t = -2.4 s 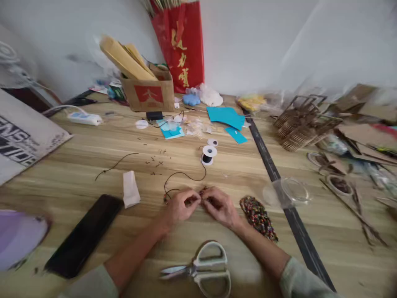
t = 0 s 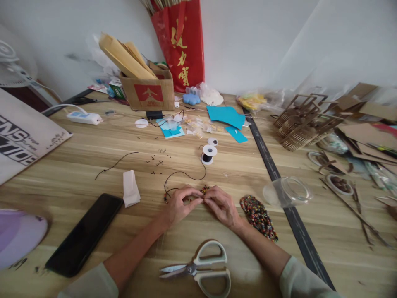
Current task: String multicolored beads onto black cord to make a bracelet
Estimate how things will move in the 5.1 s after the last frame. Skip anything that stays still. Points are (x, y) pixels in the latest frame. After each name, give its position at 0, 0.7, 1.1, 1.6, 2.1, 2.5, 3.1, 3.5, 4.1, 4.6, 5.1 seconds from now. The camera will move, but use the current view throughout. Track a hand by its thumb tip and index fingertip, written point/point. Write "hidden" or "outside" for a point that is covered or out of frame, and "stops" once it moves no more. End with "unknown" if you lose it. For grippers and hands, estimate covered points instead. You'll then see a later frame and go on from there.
black cord with strung beads: (166, 187) (165, 184) (168, 179) (170, 179) (167, 186) stops
left hand: (201, 200)/(203, 198) (194, 189)/(193, 193) (190, 185)/(189, 187) (193, 186)/(191, 189) (208, 213)/(208, 219) (201, 202)/(203, 207) (198, 198)/(200, 201) stops

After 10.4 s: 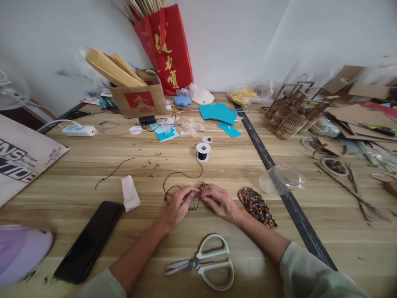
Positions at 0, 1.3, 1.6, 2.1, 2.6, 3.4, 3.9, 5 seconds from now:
left hand: (195, 193)/(201, 195) (196, 196)/(197, 199) (196, 196)/(196, 199) (196, 195)/(197, 199) (196, 196)/(197, 199) (196, 196)/(197, 199) (196, 197)/(198, 200) (197, 201)/(200, 203)

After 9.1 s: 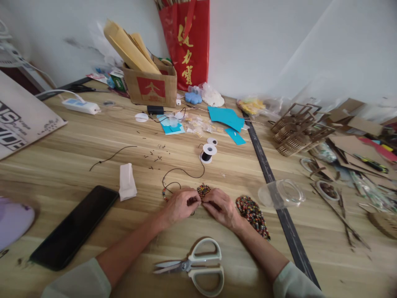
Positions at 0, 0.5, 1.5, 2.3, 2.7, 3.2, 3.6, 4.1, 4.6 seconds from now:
left hand: (197, 202)/(199, 205) (197, 202)/(199, 205) (198, 203)/(201, 204) (198, 204)/(201, 202) (195, 204)/(203, 200) (199, 206)/(204, 199) (199, 203)/(201, 204) stops

